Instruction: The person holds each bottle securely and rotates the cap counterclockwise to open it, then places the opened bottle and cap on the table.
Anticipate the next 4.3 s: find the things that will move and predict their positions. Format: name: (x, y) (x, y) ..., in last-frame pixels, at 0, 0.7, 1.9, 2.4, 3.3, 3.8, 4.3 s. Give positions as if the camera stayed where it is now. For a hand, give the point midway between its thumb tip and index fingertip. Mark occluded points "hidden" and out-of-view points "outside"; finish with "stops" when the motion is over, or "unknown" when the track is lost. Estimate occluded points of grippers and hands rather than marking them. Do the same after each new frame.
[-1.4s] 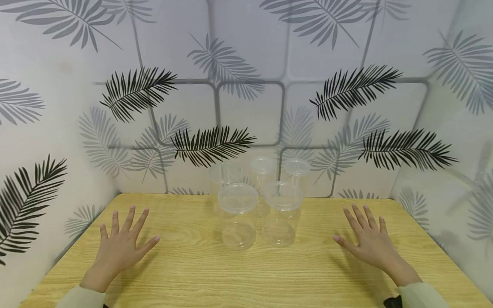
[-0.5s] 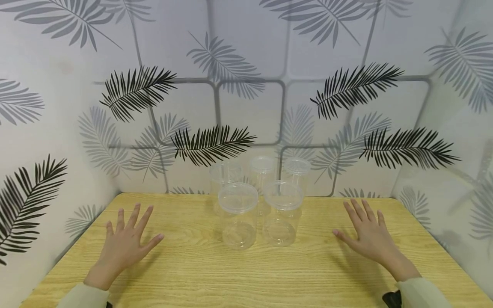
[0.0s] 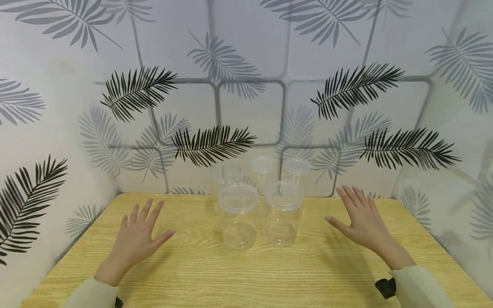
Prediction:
wide clear plastic jar: (239, 222) (239, 222) (239, 222) (239, 222) (237, 222) (233, 223) (230, 228)
left hand: (176, 211) (202, 210) (232, 206) (235, 208) (233, 207) (228, 208) (227, 211)
right hand: (326, 199) (297, 191) (249, 192) (246, 194) (244, 191) (240, 191) (236, 196)

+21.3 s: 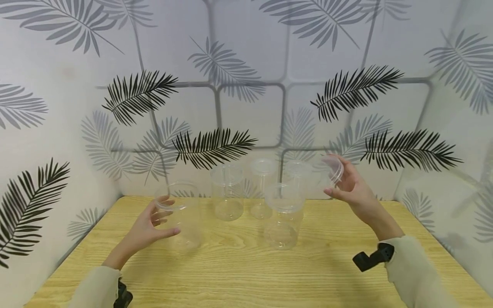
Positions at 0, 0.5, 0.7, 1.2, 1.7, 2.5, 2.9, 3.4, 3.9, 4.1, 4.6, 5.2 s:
wide clear plastic jar: (181, 223) (165, 221) (161, 221) (157, 220) stops
round translucent plastic lid: (324, 173) (351, 187) (354, 195) (354, 212) (352, 221) (351, 229) stops
left hand: (181, 207) (167, 206) (164, 206) (160, 208) (161, 207) (160, 208) (157, 204) (153, 197) (154, 186) (158, 183) (187, 186) (226, 205)
right hand: (322, 170) (349, 181) (352, 189) (345, 203) (339, 210) (337, 217) (337, 217) (339, 209) (339, 194) (337, 189) (322, 189) (304, 196)

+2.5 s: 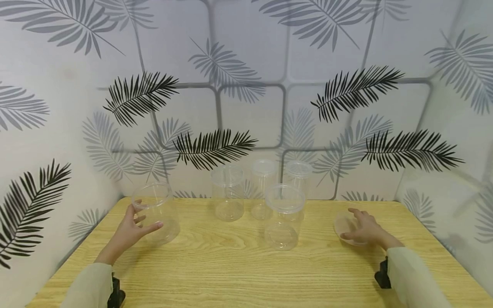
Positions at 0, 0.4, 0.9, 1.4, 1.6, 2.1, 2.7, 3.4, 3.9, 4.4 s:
left hand: (161, 208) (158, 205) (154, 197) (154, 186) (159, 184) (187, 186) (227, 205) (256, 215) (269, 212) (274, 212)
right hand: (338, 217) (338, 218) (340, 210) (339, 195) (337, 190) (323, 190) (305, 197) (293, 194) (289, 194) (289, 194)

